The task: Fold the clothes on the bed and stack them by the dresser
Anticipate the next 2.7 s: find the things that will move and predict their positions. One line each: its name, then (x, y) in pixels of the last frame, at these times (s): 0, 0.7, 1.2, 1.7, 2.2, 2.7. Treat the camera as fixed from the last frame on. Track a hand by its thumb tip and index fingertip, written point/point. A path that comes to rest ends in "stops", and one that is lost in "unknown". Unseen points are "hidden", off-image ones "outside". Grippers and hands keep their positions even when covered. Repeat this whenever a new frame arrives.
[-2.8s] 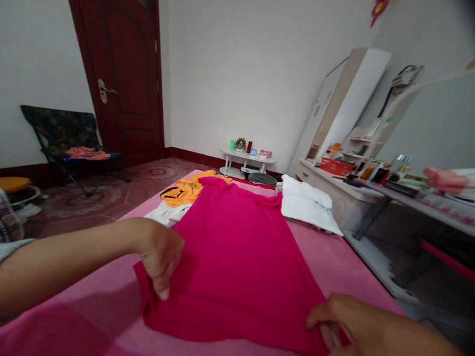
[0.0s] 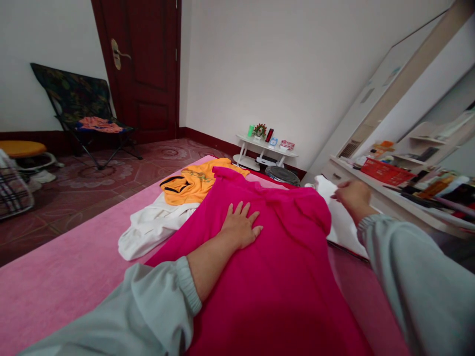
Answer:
magenta T-shirt: (263, 262) (264, 260) (266, 265) (265, 271) (249, 282) (250, 287)
left hand: (264, 226)/(258, 212) (264, 226)/(259, 212) (262, 227)/(258, 214) (255, 218)/(255, 216) (230, 199)/(243, 183) unknown

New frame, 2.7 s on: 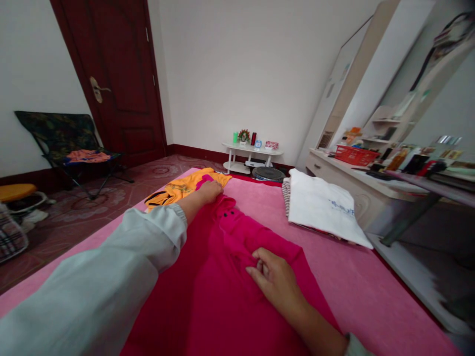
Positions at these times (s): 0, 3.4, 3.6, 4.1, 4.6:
magenta T-shirt: (223, 272) (223, 264) (235, 257) (237, 250) (237, 250)
right hand: (252, 266)/(253, 264) (304, 307)/(286, 291) (248, 233)/(249, 217) (264, 193)/(267, 189) (246, 188)/(248, 186)

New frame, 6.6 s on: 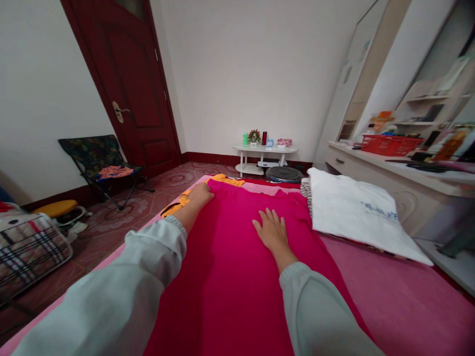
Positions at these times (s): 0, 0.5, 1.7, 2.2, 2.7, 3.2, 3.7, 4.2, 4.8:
magenta T-shirt: (241, 262) (247, 276) (250, 282) (252, 272) (256, 269) (258, 264) (258, 270) (265, 299) (268, 302)
left hand: (213, 194)/(210, 192) (241, 240)/(249, 223) unknown
right hand: (255, 221)/(261, 211) (263, 221)/(265, 210) (250, 196)/(252, 189) (251, 199)/(257, 190) unknown

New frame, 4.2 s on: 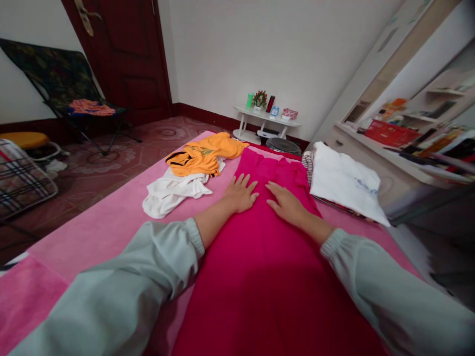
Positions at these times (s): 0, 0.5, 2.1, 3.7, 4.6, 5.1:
magenta T-shirt: (263, 237) (275, 235) (270, 207) (267, 227) stops
left hand: (259, 194)/(257, 182) (270, 200)/(261, 191) (258, 190)/(260, 180) (262, 183)/(261, 171) (265, 180)/(262, 172) (267, 165)/(268, 162)
right hand: (269, 202)/(263, 188) (279, 332)/(263, 325) unknown

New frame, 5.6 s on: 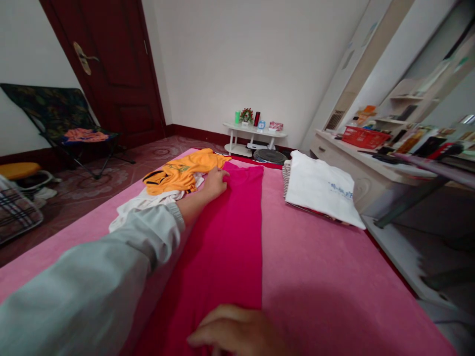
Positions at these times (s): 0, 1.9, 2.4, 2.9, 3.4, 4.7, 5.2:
magenta T-shirt: (226, 242) (225, 239) (233, 231) (236, 229) (236, 229) (226, 245) (228, 227)
left hand: (226, 184)/(232, 178) (148, 331)/(156, 353) (233, 204)/(233, 205) (233, 204)/(232, 205) (234, 204)/(229, 197) (193, 220)/(211, 213) unknown
right hand: outside/(186, 348) (249, 322)/(240, 331) (250, 194)/(248, 199) (229, 184)/(228, 182) (234, 177)/(232, 176) (264, 228)/(260, 209) unknown

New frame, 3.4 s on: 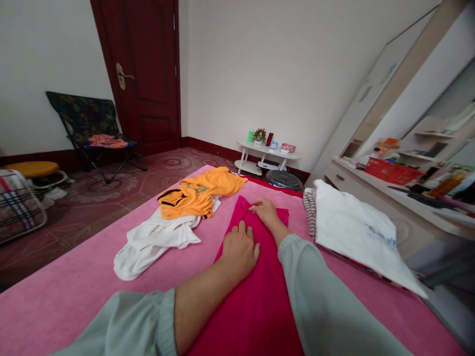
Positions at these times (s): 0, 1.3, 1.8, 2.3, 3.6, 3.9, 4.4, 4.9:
magenta T-shirt: (258, 275) (249, 301) (256, 278) (262, 253) (257, 289) (260, 287) (257, 286) (249, 281)
left hand: (258, 242)/(251, 231) (212, 261)/(233, 252) unknown
right hand: (255, 205)/(252, 203) (297, 281)/(290, 254) unknown

